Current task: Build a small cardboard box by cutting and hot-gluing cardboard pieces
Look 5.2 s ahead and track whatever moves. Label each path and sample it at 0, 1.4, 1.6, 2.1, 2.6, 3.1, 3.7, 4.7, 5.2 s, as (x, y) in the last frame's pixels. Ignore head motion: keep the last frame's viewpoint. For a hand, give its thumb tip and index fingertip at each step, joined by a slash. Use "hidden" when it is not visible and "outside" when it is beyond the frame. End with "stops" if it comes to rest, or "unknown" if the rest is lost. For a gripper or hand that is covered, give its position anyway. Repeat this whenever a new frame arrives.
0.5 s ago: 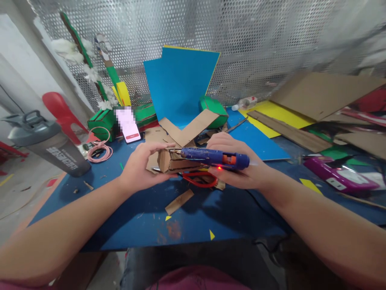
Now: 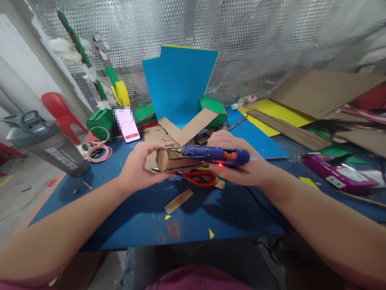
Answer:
small brown cardboard box: (179, 161) (180, 157) (179, 156) (180, 155) (180, 153) (180, 152) (178, 149) (176, 147) (174, 145)
blue hot glue gun: (220, 155) (224, 150) (226, 147) (232, 143) (231, 141) (234, 139) (241, 134) (241, 133) (250, 125)
left hand: (174, 176)/(164, 146) (172, 177)/(158, 145) (171, 177)/(157, 143) (172, 178)/(158, 143) (168, 174)/(153, 140) (167, 174)/(150, 141) (164, 171)/(145, 138) (163, 173)/(142, 137) (161, 171)/(139, 138)
right hand: (204, 167)/(214, 164) (209, 162)/(216, 161) (211, 160)/(215, 160) (217, 156)/(216, 157) (217, 152)/(217, 153) (222, 151)/(218, 153) (226, 147)/(222, 149) (228, 145)/(224, 147) (239, 139)/(228, 143)

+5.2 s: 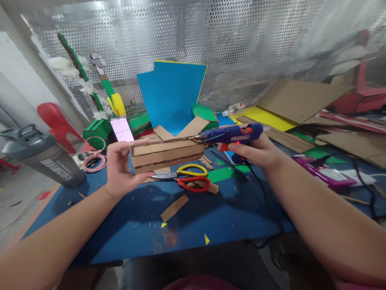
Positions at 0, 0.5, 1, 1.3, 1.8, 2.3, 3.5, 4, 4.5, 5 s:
blue hot glue gun: (236, 134) (234, 137) (237, 134) (239, 132) (242, 132) (241, 131) (225, 151) (217, 157) (226, 147) (226, 145)
right hand: (227, 146)/(218, 150) (226, 149)/(217, 151) (228, 146)/(221, 148) (230, 145)/(222, 148) (233, 145)/(224, 148) (231, 144)/(223, 147) (209, 162)/(216, 159) (206, 166)/(208, 162) (212, 158)/(218, 156) (212, 157)/(219, 156)

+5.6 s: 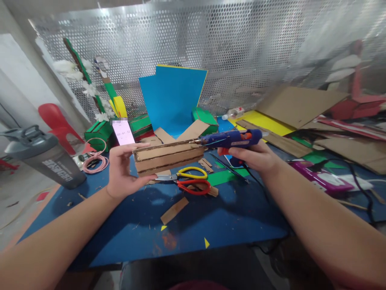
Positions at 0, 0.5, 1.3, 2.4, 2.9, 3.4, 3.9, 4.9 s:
small brown cardboard box: (169, 157) (168, 156) (167, 155) (179, 170) (178, 167) (177, 165) (179, 168) (185, 153)
blue hot glue gun: (236, 139) (240, 136) (241, 134) (215, 141) (217, 137) (219, 132) (210, 140) (219, 134)
left hand: (158, 180)/(137, 149) (159, 181)/(136, 150) (157, 181)/(132, 149) (155, 185)/(154, 185) (156, 183)/(150, 178) (154, 179)/(153, 177) (158, 187)/(155, 172) (152, 157)/(158, 151)
right hand: (227, 149)/(218, 153) (232, 147)/(221, 149) (230, 144)/(226, 147) (201, 150)/(201, 148) (209, 134)/(209, 148) (207, 148)/(208, 142) (201, 157)/(203, 150) unknown

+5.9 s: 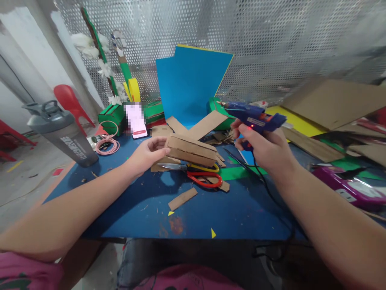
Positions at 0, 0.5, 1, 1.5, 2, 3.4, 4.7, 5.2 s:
blue hot glue gun: (256, 121) (226, 144) (212, 154) (211, 154) (216, 151) (226, 145) (234, 142) hidden
left hand: (172, 150)/(171, 141) (178, 152)/(171, 142) (180, 153)/(174, 149) (181, 154)/(177, 154) (181, 152)/(174, 156) (180, 151)/(173, 155) (179, 150)/(172, 154) (178, 149)/(173, 148)
right hand: (229, 126)/(234, 130) (207, 156)/(211, 154) (201, 165)/(190, 149) (201, 163)/(188, 148) (204, 161)/(193, 154) (212, 156)/(217, 160) (221, 153)/(238, 156) unknown

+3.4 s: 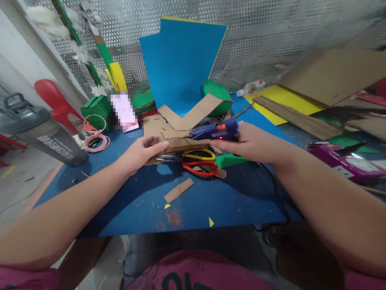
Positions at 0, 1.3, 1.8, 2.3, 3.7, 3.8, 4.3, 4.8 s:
small brown cardboard box: (186, 142) (186, 141) (185, 140) (179, 126) (184, 138) (184, 138) (181, 136) (180, 132)
blue hot glue gun: (220, 131) (229, 127) hidden hidden (209, 140) (209, 139) (215, 133) (222, 127)
left hand: (172, 142)/(165, 147) (170, 141)/(165, 146) (169, 141)/(165, 140) (161, 136)/(158, 125) (172, 142)/(169, 136) (172, 142)/(168, 135) (169, 139)/(166, 132) (166, 138)/(163, 129)
right hand: (205, 145)/(211, 148) (215, 141)/(233, 142) unknown

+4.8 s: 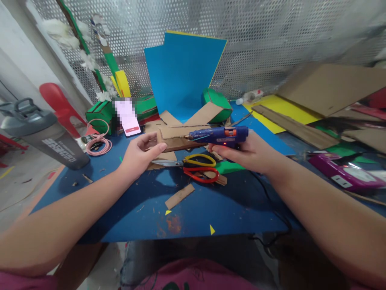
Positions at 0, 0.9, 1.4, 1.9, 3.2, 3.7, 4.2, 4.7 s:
small brown cardboard box: (183, 139) (181, 128) (179, 125) (180, 129) (178, 126) (175, 125) stops
blue hot glue gun: (223, 135) (248, 120) (260, 113) (244, 123) (260, 115) (264, 113) stops
left hand: (169, 143)/(165, 135) (159, 138)/(159, 128) (152, 136)/(155, 127) (154, 139)/(157, 127) (150, 136)/(155, 125) (149, 135)/(153, 124) stops
right hand: (207, 150)/(208, 151) (227, 135)/(229, 136) (236, 128)/(236, 136) (223, 138)/(228, 140) (232, 130)/(247, 132) (237, 127)/(248, 129) (239, 127)/(243, 132) (239, 127)/(247, 129)

